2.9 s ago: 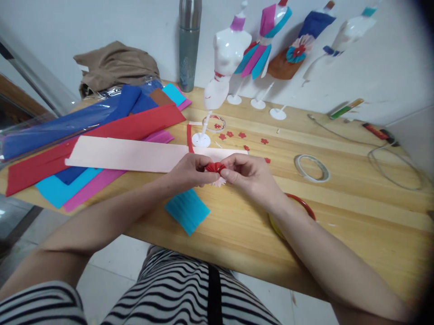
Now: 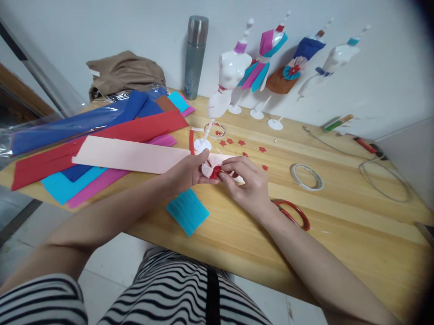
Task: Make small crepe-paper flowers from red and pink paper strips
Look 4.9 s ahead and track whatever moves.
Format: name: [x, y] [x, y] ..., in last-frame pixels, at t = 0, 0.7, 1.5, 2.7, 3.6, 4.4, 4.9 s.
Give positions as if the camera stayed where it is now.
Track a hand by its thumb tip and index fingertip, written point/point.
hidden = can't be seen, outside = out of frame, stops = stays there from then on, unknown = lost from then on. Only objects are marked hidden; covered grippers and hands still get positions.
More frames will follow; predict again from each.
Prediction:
red crepe-paper flower: [216, 172] [215, 176] [221, 174] hidden [276, 162] stops
pink crepe-paper flower: [207, 169] [209, 171] [215, 168] [270, 156] stops
scissors with red and yellow handles: [279, 209] [279, 209] [279, 209] [279, 209] [265, 201] [275, 203] [277, 199]
long pale pink crepe-paper strip: [151, 157] [151, 157] [151, 157] [151, 157] [167, 165] [164, 167] [159, 168]
left hand: [209, 149]/[223, 164] [221, 158]/[221, 172] [215, 148]/[211, 165] [142, 99]/[131, 135] [154, 151]/[155, 156] [160, 151]/[156, 156] [151, 150]/[147, 153]
right hand: [223, 172]/[220, 175] [219, 173]/[215, 167] [225, 164]/[225, 166] [275, 144]/[276, 164] [266, 208]/[259, 194] [281, 214]/[272, 198] [280, 218]/[265, 191]

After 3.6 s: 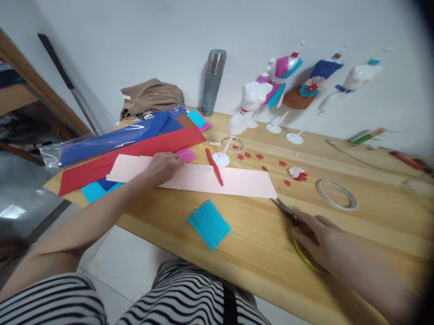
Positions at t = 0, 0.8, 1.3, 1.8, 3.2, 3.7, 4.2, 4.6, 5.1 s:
scissors with red and yellow handles: [296, 220] [303, 222] [310, 217] hidden hidden [216, 195] [214, 195] stops
long pale pink crepe-paper strip: [190, 177] [188, 178] [186, 180] [189, 181] [185, 177] [178, 171] stops
left hand: [178, 163]/[178, 168] [184, 164]/[180, 168] [178, 163]/[175, 165] [175, 171]/[175, 174] [173, 161]/[173, 156] [172, 153]/[171, 157] stops
right hand: [296, 228]/[287, 212] [315, 237]/[303, 218] [317, 241]/[294, 209] unknown

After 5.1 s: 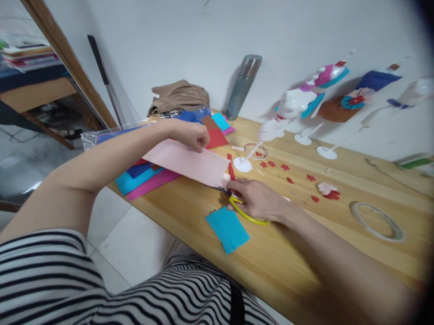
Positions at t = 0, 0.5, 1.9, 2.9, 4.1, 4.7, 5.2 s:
scissors with red and yellow handles: [231, 196] [232, 196] [269, 193] [329, 252] [328, 226] [312, 227] [332, 248]
long pale pink crepe-paper strip: [200, 166] [200, 165] [220, 157] [252, 211] [256, 195] [264, 197] [266, 196]
left hand: [197, 148]/[196, 152] [197, 147]/[196, 152] [202, 136]/[195, 137] [222, 222]/[218, 229] [230, 219]/[227, 227] [239, 218]/[235, 226] [249, 179]/[239, 181]
right hand: [229, 203]/[227, 193] [228, 203]/[227, 193] [272, 190]/[261, 190] [305, 249]/[305, 240] [325, 235]/[317, 240] [315, 225]/[310, 244] [326, 254]/[329, 245]

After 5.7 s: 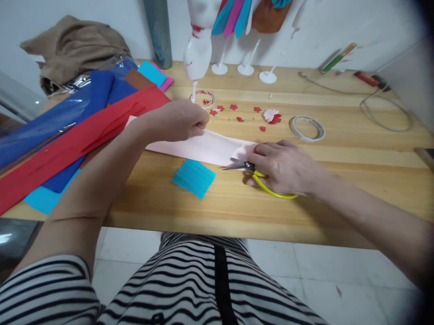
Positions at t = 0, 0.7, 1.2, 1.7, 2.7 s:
scissors with red and yellow handles: [250, 168] [243, 168] [241, 167] [238, 167] [226, 168]
long pale pink crepe-paper strip: [214, 149] [208, 144] [207, 142] [205, 141] [201, 143]
left hand: [198, 129]/[192, 135] [195, 120]/[189, 127] [192, 119]/[186, 125] [191, 116]/[186, 125] [188, 115]/[183, 126]
right hand: [246, 176]/[245, 162] [237, 176]/[241, 163] [234, 176]/[238, 165] [232, 173]/[236, 162] [211, 171]/[225, 162]

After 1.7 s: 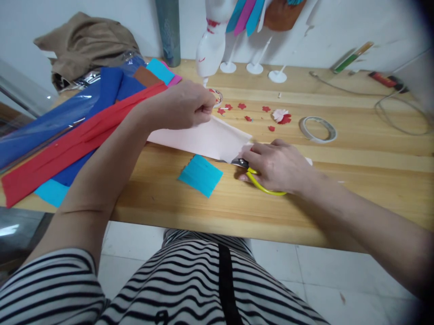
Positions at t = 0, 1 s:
scissors with red and yellow handles: [245, 166] [233, 167]
right hand: [239, 172]/[243, 161] [218, 169]/[233, 161]

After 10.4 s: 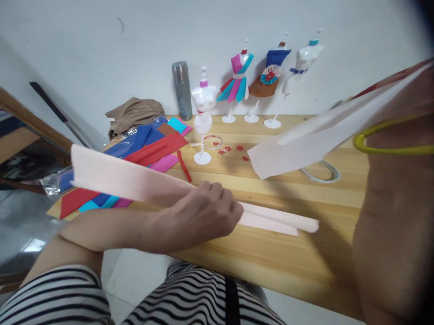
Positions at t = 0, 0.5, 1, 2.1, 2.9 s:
scissors with red and yellow handles: hidden hidden [370, 99] [236, 189] [237, 193]
long pale pink crepe-paper strip: [180, 191] [149, 177] [128, 168] [120, 171] [120, 171]
short pale pink crepe-paper piece: hidden hidden [287, 144] [219, 127] [230, 151]

